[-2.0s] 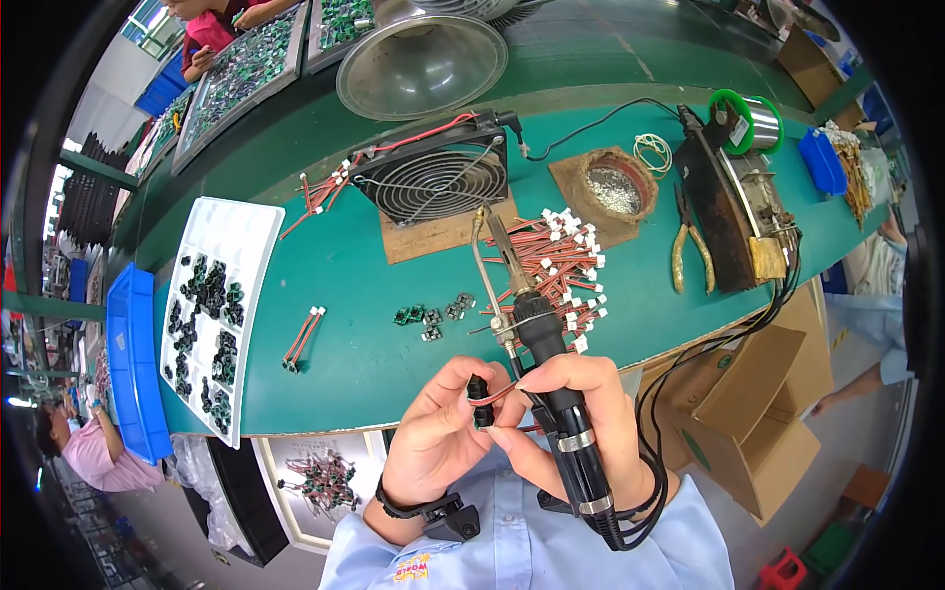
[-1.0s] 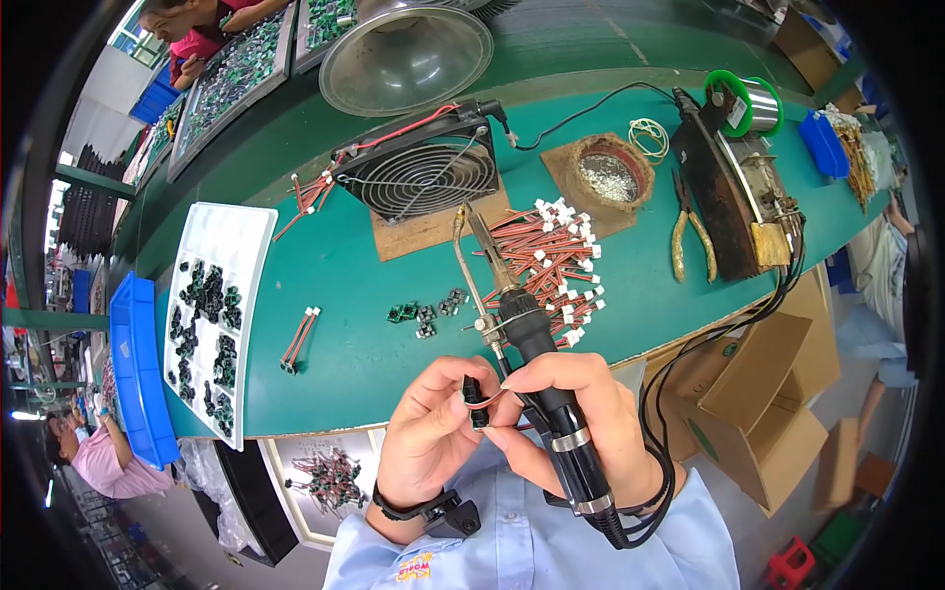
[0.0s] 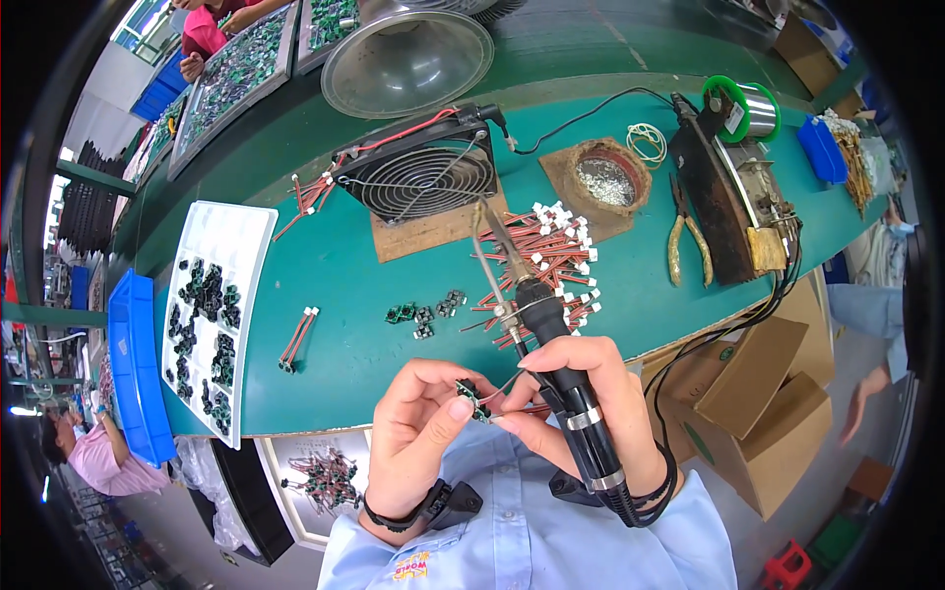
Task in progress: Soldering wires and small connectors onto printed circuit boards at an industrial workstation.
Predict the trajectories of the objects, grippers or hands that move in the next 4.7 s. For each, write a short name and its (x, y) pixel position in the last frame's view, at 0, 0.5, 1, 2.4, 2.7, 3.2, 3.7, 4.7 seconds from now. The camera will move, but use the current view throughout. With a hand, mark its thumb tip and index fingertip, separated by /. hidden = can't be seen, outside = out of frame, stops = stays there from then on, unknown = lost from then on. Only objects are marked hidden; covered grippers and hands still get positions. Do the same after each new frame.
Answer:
black soldering iron with solder feed tube: (555, 351) (638, 335) (571, 433) (569, 434) (571, 436) (573, 439) (665, 285) (668, 297)
small green circuit board with black connectors: (472, 400) (446, 368) (445, 348) (446, 352) (445, 351) (443, 352) (406, 384) (408, 423)
red and black wire with white plug: (517, 412) (504, 355) (495, 329) (492, 329) (491, 330) (489, 330) (482, 367) (497, 415)
left hand: (460, 406)/(467, 377) (447, 367)/(453, 351) (452, 351)/(446, 343) (457, 354)/(445, 351) (457, 356)/(443, 351) (454, 357)/(436, 351) (412, 377)/(422, 371) (408, 419)/(424, 401)
right hand: (500, 424)/(533, 357) (581, 399)/(632, 325) (563, 480)/(577, 426) (560, 480)/(576, 434) (559, 482)/(575, 437) (564, 478)/(576, 440) (638, 278)/(659, 237) (647, 293)/(671, 259)

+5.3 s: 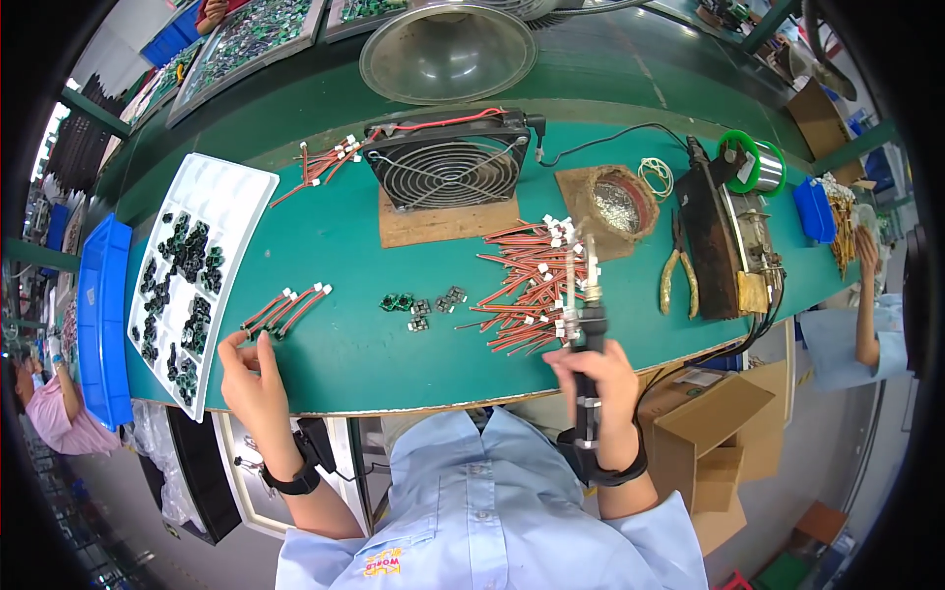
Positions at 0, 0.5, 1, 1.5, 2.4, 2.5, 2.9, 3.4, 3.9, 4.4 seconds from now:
black soldering iron with solder feed tube: (589, 342) (546, 331) (580, 319) (569, 349) (608, 355) (606, 354) (586, 356) (561, 373) (546, 374) (549, 368)
small green circuit board with black connectors: (419, 314) (419, 314) (433, 315) (437, 331) (436, 333) (434, 335) (468, 385) (470, 424) (480, 429) (485, 421)
red and black wire with white plug: hidden hidden hidden (519, 391) (565, 392) (564, 395) (537, 407) (498, 428) (501, 434) (507, 425)
left hand: (262, 341)/(253, 341) (385, 360)/(378, 339) (421, 333)/(419, 324) (489, 402)/(485, 389) (447, 339)/(430, 320) (436, 343)/(425, 322) (455, 382)/(460, 359) (445, 407)/(481, 390) (451, 414)/(488, 400) (452, 407)/(490, 396)
right hand: (561, 363)/(565, 355) (546, 363)/(535, 348) (548, 346)/(552, 335) (526, 392)/(558, 372) (554, 401)/(599, 366) (552, 402)/(596, 365) (529, 413)/(576, 368) (502, 433)/(547, 394) (490, 436)/(531, 403) (490, 430)/(533, 400)

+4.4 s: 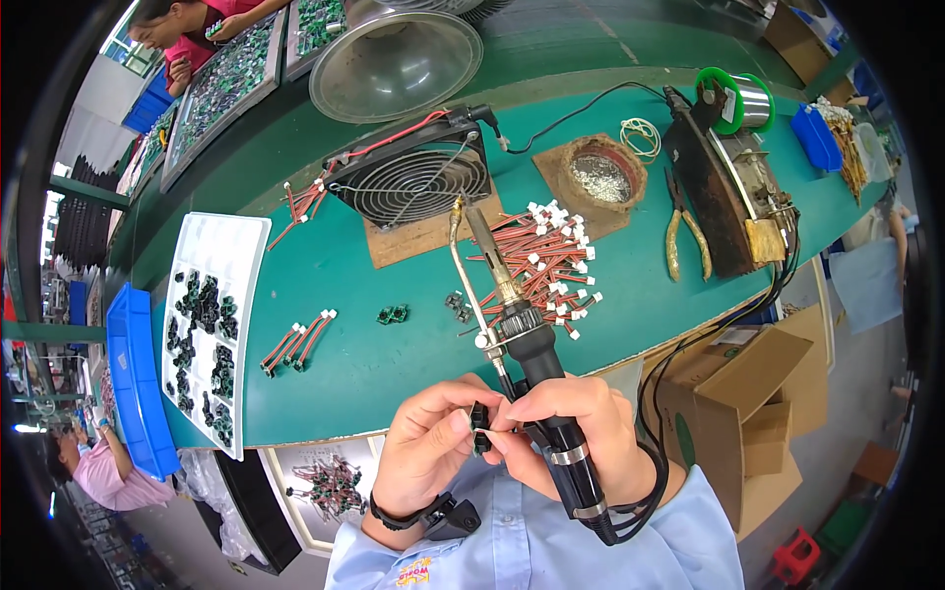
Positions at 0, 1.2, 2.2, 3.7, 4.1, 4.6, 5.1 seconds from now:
black soldering iron with solder feed tube: (540, 364) (536, 364) (622, 324) (578, 434) (578, 436) (580, 438) (667, 286)
small green circuit board with black connectors: (480, 428) (492, 420) (494, 430) (447, 371) (447, 371) (448, 372) (445, 431)
red and black wire with white plug: (503, 429) (517, 416) (539, 407) (487, 330) (488, 331) (488, 332) (515, 391)
left hand: (453, 415)/(492, 399) (477, 424)/(492, 397) (473, 416)/(478, 408) (453, 367)/(452, 364) (454, 367)/(452, 365) (454, 370)/(452, 368) (452, 421)/(447, 409)
right hand: (492, 435)/(522, 401) (511, 425)/(514, 392) (569, 402)/(601, 330) (568, 481)/(580, 436) (566, 483)/(580, 441) (570, 485)/(586, 441) (652, 282)/(672, 245)

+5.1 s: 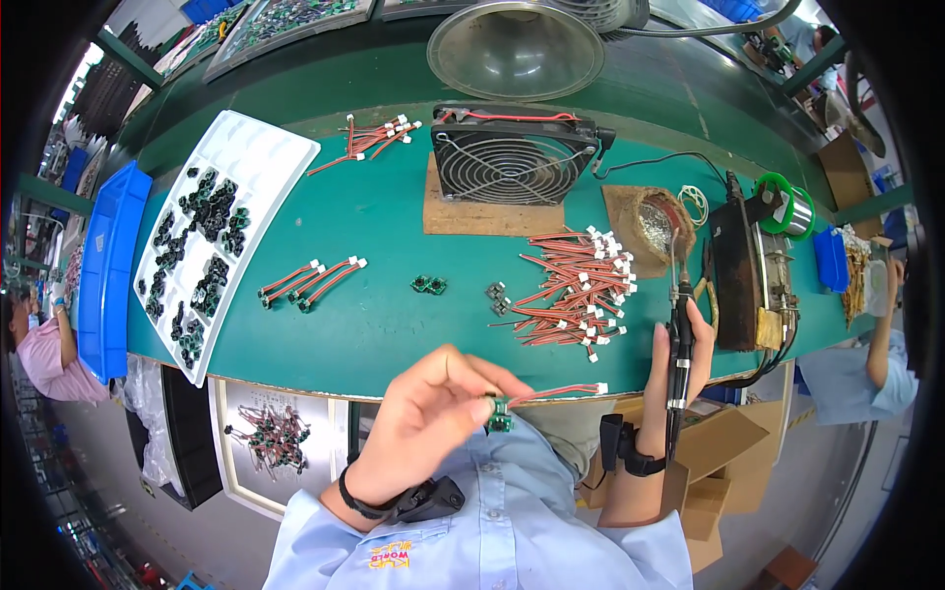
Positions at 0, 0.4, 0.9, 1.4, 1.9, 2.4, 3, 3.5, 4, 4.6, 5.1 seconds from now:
black soldering iron with solder feed tube: (679, 339) (679, 340) (629, 349) (553, 318) (579, 330) (566, 349) (607, 359) (610, 366) (595, 374) (585, 380) (582, 385)
small green circuit board with black connectors: (499, 414) (501, 433) (419, 390) (400, 376) (447, 406) (489, 429) (504, 393) (514, 400) (515, 405) stops
red and black wire with white plug: (558, 391) (548, 397) (459, 349) (432, 332) (491, 383) (517, 413) (540, 366) (552, 375) (541, 391) (529, 399) (524, 404)
red and black wire with white plug: hidden hidden hidden (506, 322) (517, 328) (523, 365) (538, 398) (550, 404) (562, 425) (553, 431) (558, 434)
left hand: (486, 406)/(485, 393) (498, 441)/(492, 425) (408, 387)/(399, 379) (385, 372)/(383, 367) (442, 396)/(441, 389) (484, 416)/(484, 413) (493, 397)/(499, 383) (507, 404)/(508, 373) (496, 397)/(519, 378) (498, 397)/(516, 376) (499, 400)/(511, 381)
right hand: (667, 331)/(695, 306) (660, 333)/(688, 308) (598, 354)/(620, 336) (520, 337)/(532, 318) (521, 339)/(545, 332) (534, 392)/(536, 366) (548, 397)/(596, 362) (547, 416)/(598, 364) (529, 433)/(585, 375) (525, 435)/(571, 385) (530, 437)/(582, 390)

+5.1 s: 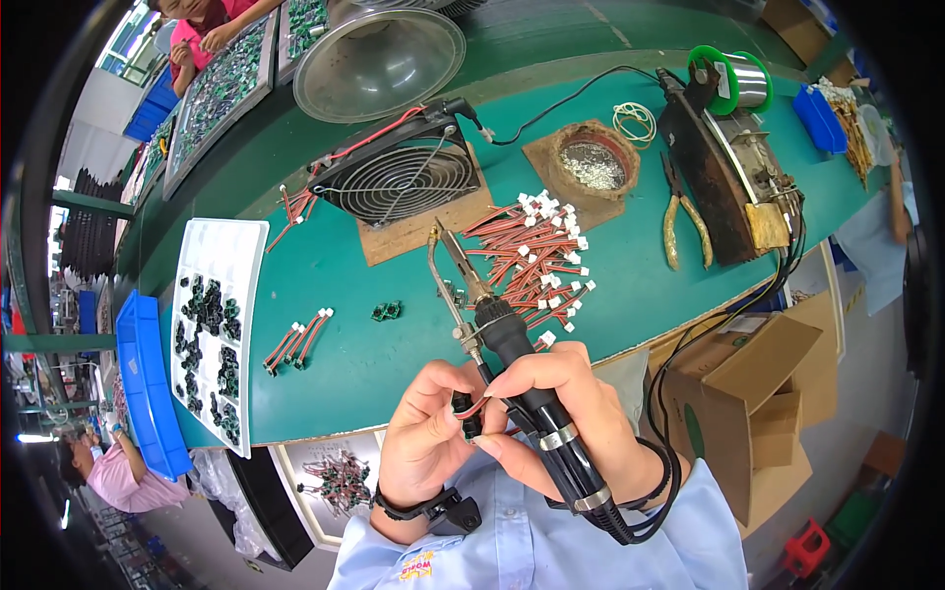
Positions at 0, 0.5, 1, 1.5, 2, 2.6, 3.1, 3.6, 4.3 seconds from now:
black soldering iron with solder feed tube: (521, 375) (523, 375) (523, 371) (522, 372) (536, 366) (550, 359) (565, 330) (607, 374) (562, 423)
small green circuit board with black connectors: (467, 414) (467, 414) (469, 414) (472, 416) (472, 422) (485, 385) (469, 382) (406, 340) (421, 349)
red and black wire with white plug: (478, 406) (477, 405) (481, 404) (482, 407) (481, 413) (469, 373) (458, 338) (408, 313) (418, 319)
red and black wire with white plug: (506, 432) (508, 429) (511, 426) hidden hidden hidden (514, 374) (454, 323) (463, 330)
left hand: (448, 409)/(462, 385) (451, 409)/(461, 384) (454, 408)/(464, 383) (455, 410)/(465, 385) (454, 415)/(462, 392) (474, 394)/(467, 366) (469, 388)/(474, 371) (395, 346)/(404, 344) (413, 353)/(426, 343)

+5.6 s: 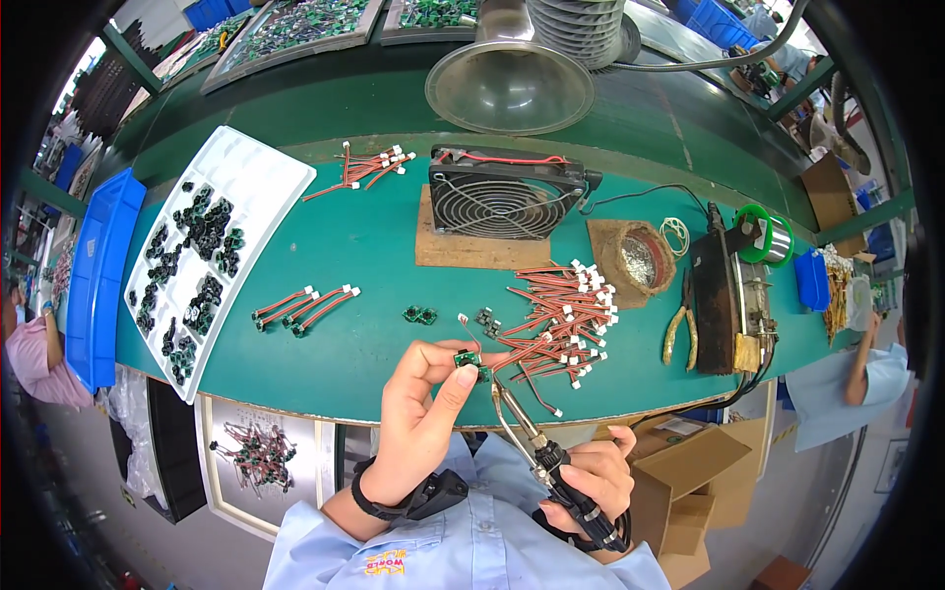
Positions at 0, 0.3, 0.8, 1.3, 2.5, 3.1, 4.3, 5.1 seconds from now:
black soldering iron with solder feed tube: (555, 466) (556, 467) (567, 469) hidden (627, 411) (612, 393) (608, 387) (585, 400)
small green circuit board with black connectors: (471, 364) (474, 366) (479, 368) (484, 369) (545, 465) (290, 332) stops
small green circuit board with black connectors: (419, 314) (419, 314) (419, 314) (419, 314) (419, 314) (419, 314) (404, 330) (498, 456)
red and black wire with white plug: (472, 336) (473, 335) (477, 337) (481, 338) hidden (320, 303) (316, 293) (316, 293)
red and black wire with white plug: (514, 357) (517, 357) (521, 360) (524, 361) hidden (331, 315) (322, 309) (322, 309)
red and black wire with white plug: hidden hidden hidden hidden hidden hidden (569, 403) (544, 454)
left hand: (468, 370)/(464, 369) (468, 372)/(464, 370) (474, 375)/(466, 372) (476, 377)/(470, 370) (529, 468)/(531, 454) (288, 337)/(290, 333) (398, 343)/(386, 330) (492, 449)/(491, 427)

